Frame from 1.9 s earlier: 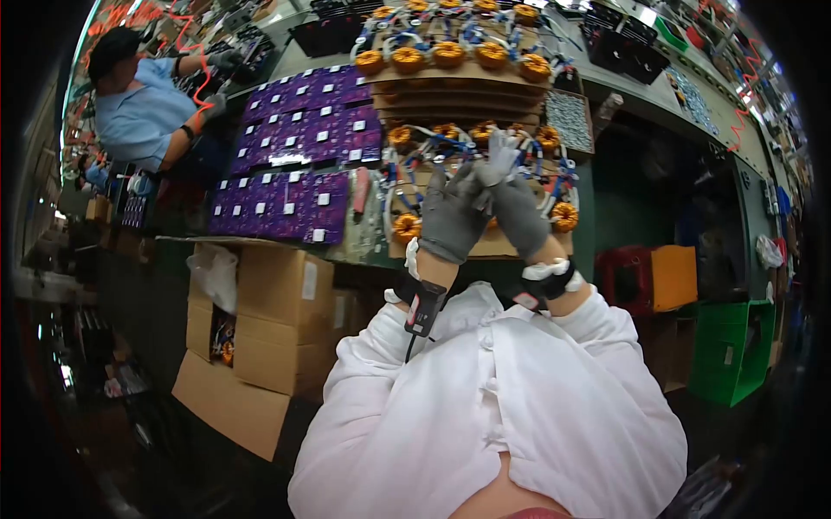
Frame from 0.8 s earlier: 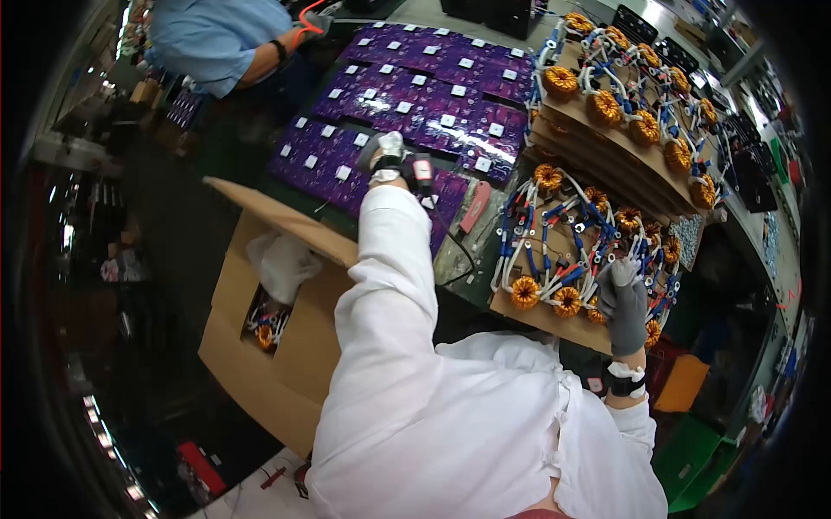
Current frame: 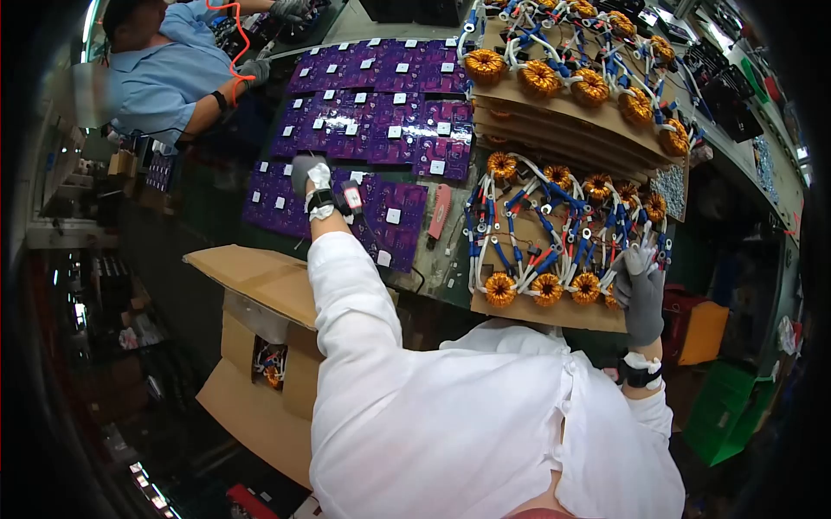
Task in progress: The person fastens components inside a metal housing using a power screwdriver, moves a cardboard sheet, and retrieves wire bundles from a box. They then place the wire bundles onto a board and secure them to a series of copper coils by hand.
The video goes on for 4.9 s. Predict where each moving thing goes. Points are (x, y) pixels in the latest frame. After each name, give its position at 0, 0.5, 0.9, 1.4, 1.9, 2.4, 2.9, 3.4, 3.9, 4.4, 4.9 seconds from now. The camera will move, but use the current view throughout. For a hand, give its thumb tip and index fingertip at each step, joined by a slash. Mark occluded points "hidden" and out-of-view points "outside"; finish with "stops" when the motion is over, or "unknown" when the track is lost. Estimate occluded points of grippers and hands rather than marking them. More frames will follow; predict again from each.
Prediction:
bunch of white zip ties: (641, 257) (662, 239) (630, 276) (615, 241) (582, 245) (566, 234) (553, 230) (539, 238) (542, 238) (557, 236) (559, 239)
single white zip tie: (309, 156) (578, 219) (598, 264) (572, 257) (552, 251) hidden hidden hidden hidden (530, 264) (531, 263)
left hand: (322, 160)/(320, 161) (576, 228)/(577, 199) (595, 269)/(599, 240) (527, 273)/(525, 258) (524, 270)/(521, 251) (532, 268)/(522, 258) (535, 271)/(522, 262) (529, 270)/(519, 257) (533, 274)/(521, 272) (531, 275)/(531, 266) (533, 270)/(528, 268)
right hand: (630, 250)/(618, 266) (649, 253)/(633, 257) (620, 288)/(604, 293) (590, 252)/(589, 244) (565, 261)/(564, 251) (563, 262)/(564, 250) (554, 263)/(555, 250) (540, 264)/(543, 252) (532, 268)/(541, 251) (545, 253)/(544, 262) (545, 256)/(555, 264)

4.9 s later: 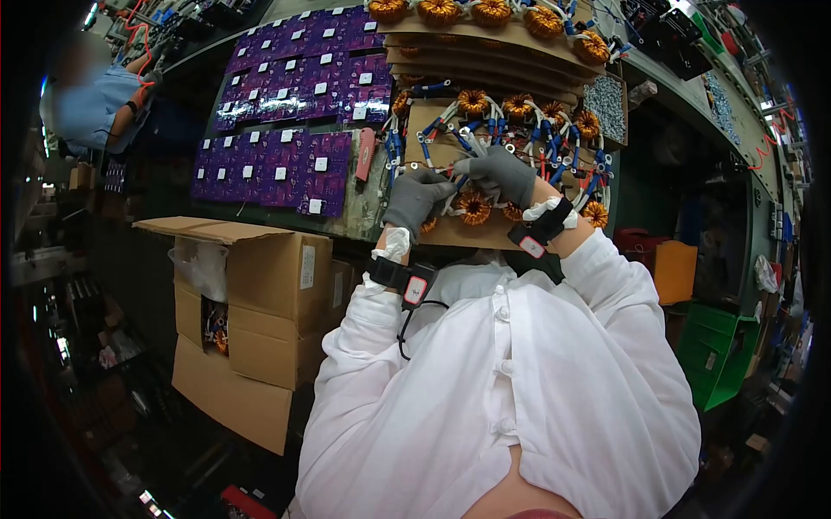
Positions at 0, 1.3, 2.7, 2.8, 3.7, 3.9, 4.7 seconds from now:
bunch of white zip ties: (473, 148) (569, 166) (523, 117) (534, 132) (584, 165) (552, 156) (565, 158)
copper coil with wire leads: (400, 104) (393, 85) (435, 108) (442, 107) (433, 105) stops
left hand: (452, 185)/(449, 185) (406, 102)/(413, 88) (441, 92)/(422, 85) (451, 89)/(442, 83) (506, 164)/(497, 159) (533, 183)/(521, 178) (494, 146)/(485, 134)
right hand: (460, 167)/(474, 175) (546, 169)/(544, 163) (514, 124)/(509, 128) (525, 139)/(515, 143) (561, 173)/(554, 172) (539, 158)/(530, 158) (540, 165)/(528, 180)

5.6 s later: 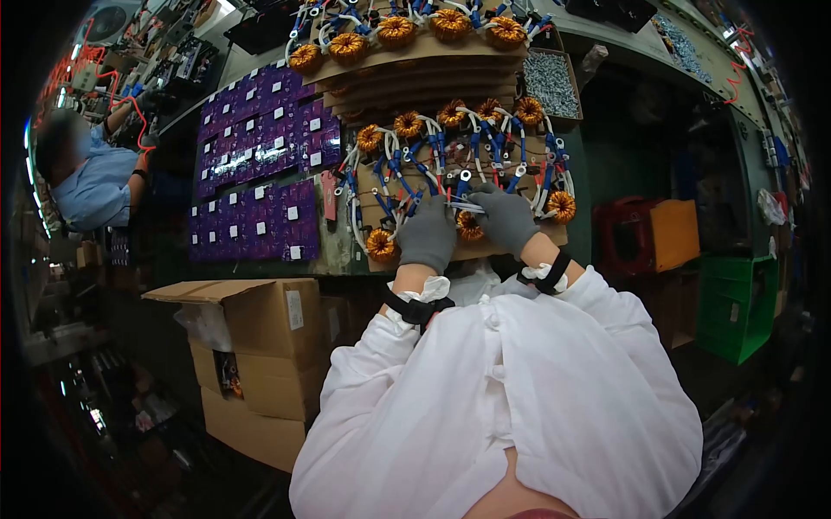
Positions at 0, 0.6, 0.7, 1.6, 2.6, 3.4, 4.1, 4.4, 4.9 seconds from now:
bunch of white zip ties: (466, 205) (503, 155) (501, 151) (488, 157) (474, 164) (453, 180) (470, 165) (470, 164) (460, 167)
left hand: (447, 214)/(439, 200) (447, 205)/(439, 186) (449, 199)/(440, 182) (460, 203)/(447, 187) (460, 206)/(446, 190) (449, 204)/(437, 189) (445, 207)/(447, 203) (450, 201)/(448, 205) (451, 196)/(436, 191)
right hand: (478, 214)/(471, 198) (486, 173)/(483, 172) (484, 173)/(486, 173) (477, 179)/(482, 174) (473, 188)/(481, 179) (453, 197)/(459, 186) (452, 186)/(456, 189) (454, 182)/(459, 189) (442, 186)/(443, 185)

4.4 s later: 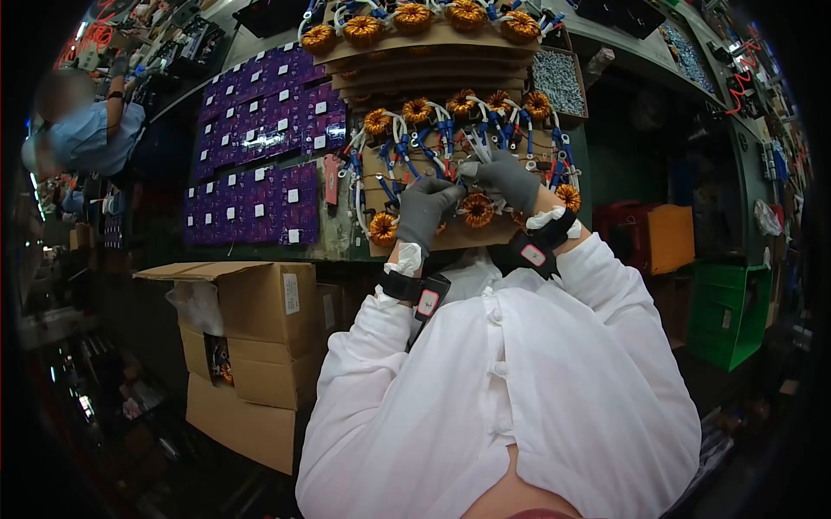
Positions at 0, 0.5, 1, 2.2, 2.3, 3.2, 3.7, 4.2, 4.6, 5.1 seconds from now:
bunch of white zip ties: (480, 151) (471, 152) (542, 146) (578, 165) (575, 165) (536, 153) (528, 164) (535, 159) (541, 159) (530, 154)
left hand: (459, 186)/(456, 190) (459, 182)/(443, 177) (504, 196)/(493, 169) (525, 195)/(515, 180) (527, 195)/(511, 180) (521, 195)/(508, 178) (506, 197)/(501, 191) (507, 184)/(507, 184) (513, 186)/(510, 190) (518, 182)/(501, 172)
right hand: (464, 167)/(468, 175) (452, 169)/(453, 169) (536, 155)/(534, 160) (560, 180)/(556, 179) (559, 182)/(555, 181) (530, 181)/(532, 179) (518, 186)/(520, 183) (519, 170)/(520, 178) (524, 171)/(524, 176) (518, 172)/(519, 171)

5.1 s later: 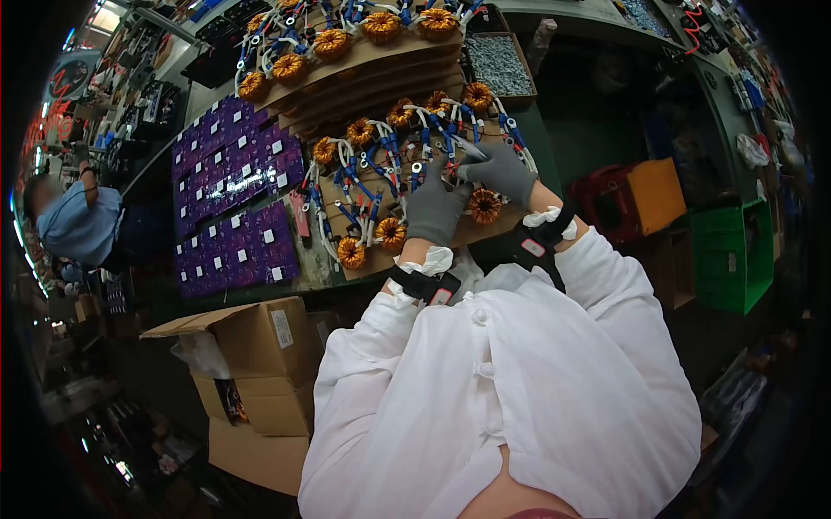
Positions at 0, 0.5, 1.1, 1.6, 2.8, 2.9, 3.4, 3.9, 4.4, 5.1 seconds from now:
bunch of white zip ties: (470, 149) (534, 120) (550, 139) (555, 149) (533, 181) (534, 179) (526, 181) (557, 174) (566, 162) (538, 147)
single white zip tie: hidden hidden hidden hidden (503, 175) (506, 175) (507, 181) (533, 185) hidden hidden
left hand: (465, 180)/(448, 174) (480, 180)/(459, 164) (509, 174)/(489, 155) (496, 176)/(471, 148) (485, 157)/(488, 164) (489, 157)/(490, 166) (498, 165)/(501, 173) (509, 160)/(512, 169) (508, 187)/(492, 166) (514, 185)/(499, 175)
right hand: (461, 170)/(463, 169) (522, 130)/(519, 136) (542, 148)/(540, 151) (549, 157)/(547, 158) (528, 191)/(519, 191) (531, 186)/(521, 191) (518, 195)/(511, 200) (552, 181)/(543, 192) (557, 174)/(546, 178) (534, 168)/(532, 166)

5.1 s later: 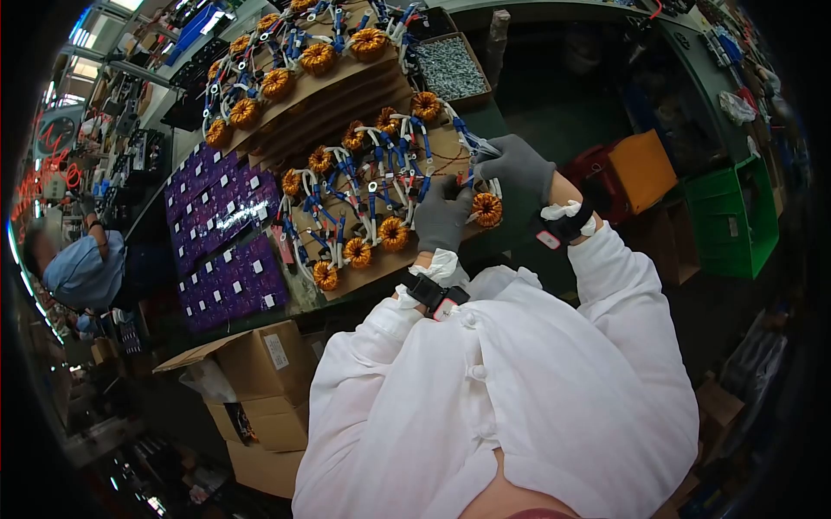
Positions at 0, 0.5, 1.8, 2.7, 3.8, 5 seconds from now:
bunch of white zip ties: (483, 147) (461, 155) (485, 150) (522, 133) (523, 173) (515, 120)
left hand: (467, 189)/(453, 181) (466, 191)/(452, 180) (461, 192)/(459, 190) (482, 180)/(461, 157) (503, 173)/(489, 157) (506, 170)/(493, 157)
right hand: (480, 169)/(481, 167) (467, 179)/(472, 170) (467, 168)/(471, 174) (515, 144)/(513, 152) (511, 177)/(502, 182) (513, 147)/(515, 143)

